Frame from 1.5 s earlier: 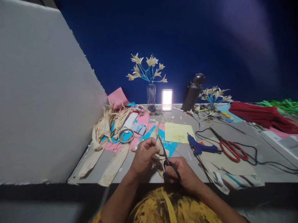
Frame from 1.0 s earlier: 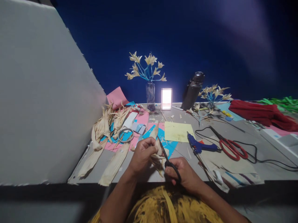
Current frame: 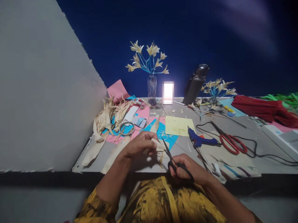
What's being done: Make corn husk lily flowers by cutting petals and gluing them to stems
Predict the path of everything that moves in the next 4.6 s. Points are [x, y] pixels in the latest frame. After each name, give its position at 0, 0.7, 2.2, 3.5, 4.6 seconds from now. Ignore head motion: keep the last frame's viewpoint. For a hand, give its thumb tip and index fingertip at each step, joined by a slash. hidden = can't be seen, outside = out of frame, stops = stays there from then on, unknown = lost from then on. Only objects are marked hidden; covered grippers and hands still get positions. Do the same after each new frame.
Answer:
black-handled scissors: [171, 159] [170, 160] [183, 135] [183, 136] [177, 150]
small corn husk petal: [159, 145] [156, 142] [169, 143] [169, 150] [161, 142]
left hand: [157, 147]/[156, 146] [155, 146]/[154, 145] [170, 143]/[166, 145] [167, 151]/[166, 150] [161, 143]/[157, 143]
right hand: [177, 172]/[175, 178] [169, 174]/[179, 176] [170, 142]/[172, 141] [174, 148]/[174, 147] [177, 159]/[173, 162]

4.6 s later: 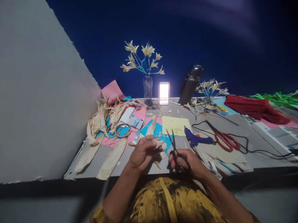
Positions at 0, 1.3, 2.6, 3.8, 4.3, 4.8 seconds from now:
black-handled scissors: [175, 150] [181, 139] [176, 139] [168, 155] [170, 157] [170, 162]
small corn husk petal: [159, 143] [165, 148] [162, 145] [159, 144] [156, 144] [155, 143]
left hand: [158, 144]/[154, 144] [166, 146]/[161, 147] [160, 143]/[157, 144] [160, 144]/[157, 142] [157, 143]/[155, 146] [156, 147]/[154, 139]
right hand: [175, 159]/[171, 163] [168, 147]/[171, 146] [165, 148]/[168, 145] [164, 166]/[174, 174] [169, 165]/[171, 176] [174, 172]/[175, 181]

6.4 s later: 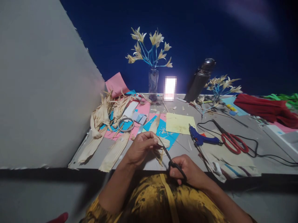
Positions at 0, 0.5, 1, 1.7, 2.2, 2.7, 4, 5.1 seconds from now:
black-handled scissors: [170, 160] [170, 160] [183, 144] [192, 152] [209, 151] [198, 142] [204, 144] [220, 154]
small corn husk petal: [158, 141] [160, 140] [167, 149] [176, 163] [189, 165] [181, 158] [184, 142] hidden
left hand: [161, 141]/[157, 142] [162, 141]/[159, 143] [167, 147]/[164, 148] [177, 161]/[173, 164] [186, 155]/[189, 161] [175, 147]/[176, 156] [189, 146]/[184, 148] [176, 111]/[174, 110]
right hand: [167, 174]/[175, 178] [167, 173]/[173, 178] [170, 155]/[172, 150] [176, 163]/[177, 158] [195, 169]/[194, 163] [186, 161]/[186, 155] [186, 145]/[189, 146] [210, 153]/[214, 149]

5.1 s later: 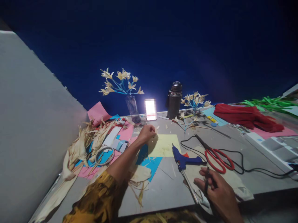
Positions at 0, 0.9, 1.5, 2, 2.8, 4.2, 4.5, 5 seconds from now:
black-handled scissors: [207, 178] [205, 178] [205, 179] [205, 179] [219, 181] [156, 190] [153, 186] [166, 179]
thin corn husk strip: hidden hidden hidden hidden hidden [120, 189] [120, 189] [127, 190]
left hand: [157, 133]/[156, 132] [161, 125]/[160, 122] unknown
right hand: [196, 179]/[201, 172] [197, 177]/[200, 174] [197, 177]/[200, 174] [198, 177]/[200, 174] [203, 186]/[203, 183] [157, 216]/[159, 222] [147, 211]/[154, 218] [163, 205]/[160, 191]

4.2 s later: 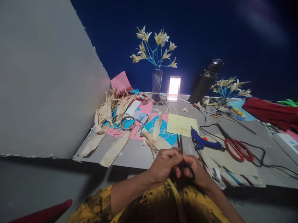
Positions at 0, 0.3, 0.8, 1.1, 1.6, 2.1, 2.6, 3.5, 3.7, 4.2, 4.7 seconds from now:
black-handled scissors: [181, 155] [177, 152] [189, 150] [183, 150] [183, 151] [187, 147] [189, 139] [182, 152] [191, 160] [188, 168] [195, 162]
long pointed corn husk: [157, 128] [157, 128] [157, 128] [157, 128] [157, 128] [164, 123] [177, 139] [171, 160] [178, 170] [176, 184] [175, 179]
thin corn husk strip: [152, 149] [152, 149] [152, 150] [151, 142] [148, 143] [145, 145] [141, 146] stops
left hand: [184, 156]/[185, 163] [179, 152]/[182, 160] [149, 137]/[147, 143] [150, 143]/[147, 148] [161, 136]/[156, 136] [159, 134]/[155, 140] [168, 156]/[167, 156] [165, 166]/[160, 167] [169, 176]/[163, 177] [173, 187]/[171, 185] [168, 181]/[163, 178]
right hand: [187, 171]/[179, 178] [174, 167]/[176, 174] [186, 167]/[179, 158] [180, 163]/[176, 159] [180, 164]/[175, 161] [181, 156]/[177, 149] [176, 145]/[178, 145] [170, 163]/[173, 157] [178, 172]/[178, 167] [179, 183]/[173, 174] [183, 171]/[181, 168]

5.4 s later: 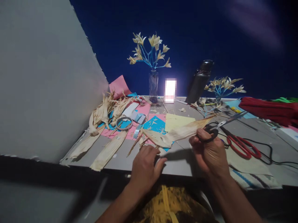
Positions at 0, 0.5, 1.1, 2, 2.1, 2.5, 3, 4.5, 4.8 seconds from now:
black-handled scissors: [217, 127] [216, 132] [185, 126] [175, 148] [184, 139] [179, 136] stops
long pointed corn husk: [187, 131] [185, 135] [160, 131] stops
small corn husk piece: [156, 145] [152, 140] [150, 142] [161, 144] [161, 141] [160, 142] [165, 150] stops
left hand: [163, 159]/[161, 160] [150, 142]/[148, 149] [152, 140]/[148, 145] [158, 135]/[155, 144] [157, 136]/[153, 144] [152, 135]/[156, 145] [164, 146]/[161, 151] [165, 148]/[162, 153] [164, 149]/[162, 155]
right hand: [197, 130]/[204, 134] [197, 134]/[202, 136] [169, 135]/[174, 132] [166, 145]/[168, 140] [166, 145]/[169, 138] [165, 144]/[170, 142] [166, 148]/[170, 146] [169, 147]/[169, 146] [169, 151]/[170, 150]

